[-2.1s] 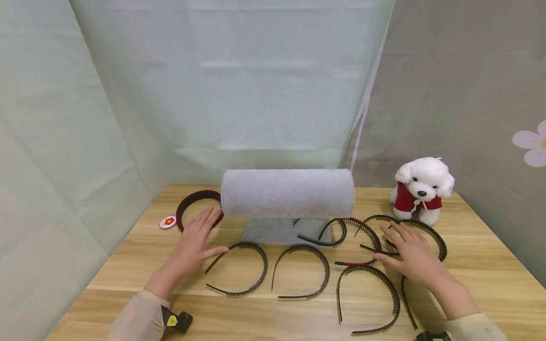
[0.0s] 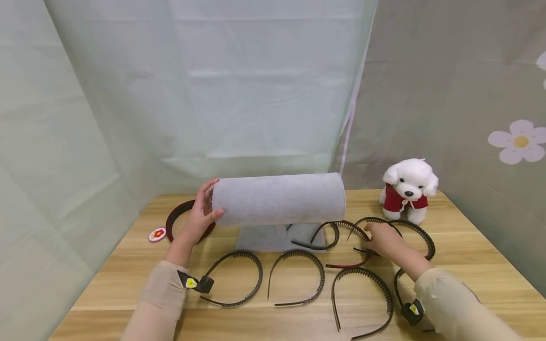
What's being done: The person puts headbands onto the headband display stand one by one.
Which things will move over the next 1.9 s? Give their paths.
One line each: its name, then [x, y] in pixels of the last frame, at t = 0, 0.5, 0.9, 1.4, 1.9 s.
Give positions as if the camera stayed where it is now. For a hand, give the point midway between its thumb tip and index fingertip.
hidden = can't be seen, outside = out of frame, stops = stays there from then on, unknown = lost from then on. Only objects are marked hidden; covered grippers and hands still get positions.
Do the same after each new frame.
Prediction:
red toothed headband: [351, 243] [350, 241] [352, 239] [355, 234] [357, 223]
right hand: [356, 239] [358, 236] [358, 230] [360, 223] [364, 209]

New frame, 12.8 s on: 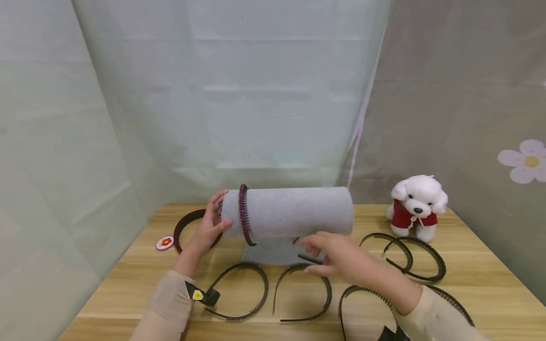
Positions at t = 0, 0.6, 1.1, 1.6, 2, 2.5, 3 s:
gray toothed headband: [303, 293] [303, 293] [303, 293] [302, 294] [304, 296] [314, 289] [338, 285]
right hand: [292, 261] [305, 273] [312, 278] [313, 280] [313, 276] [322, 267] [342, 262]

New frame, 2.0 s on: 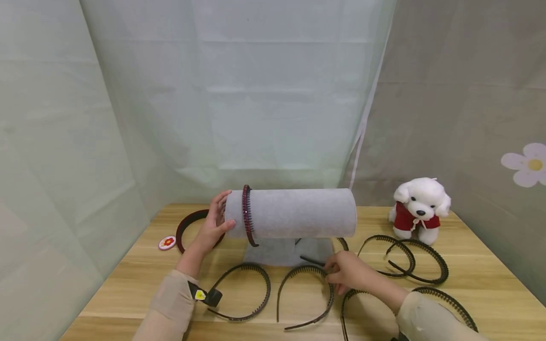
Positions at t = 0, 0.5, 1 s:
gray toothed headband: [306, 296] [316, 290] [341, 286]
right hand: [315, 277] [324, 269] [345, 263]

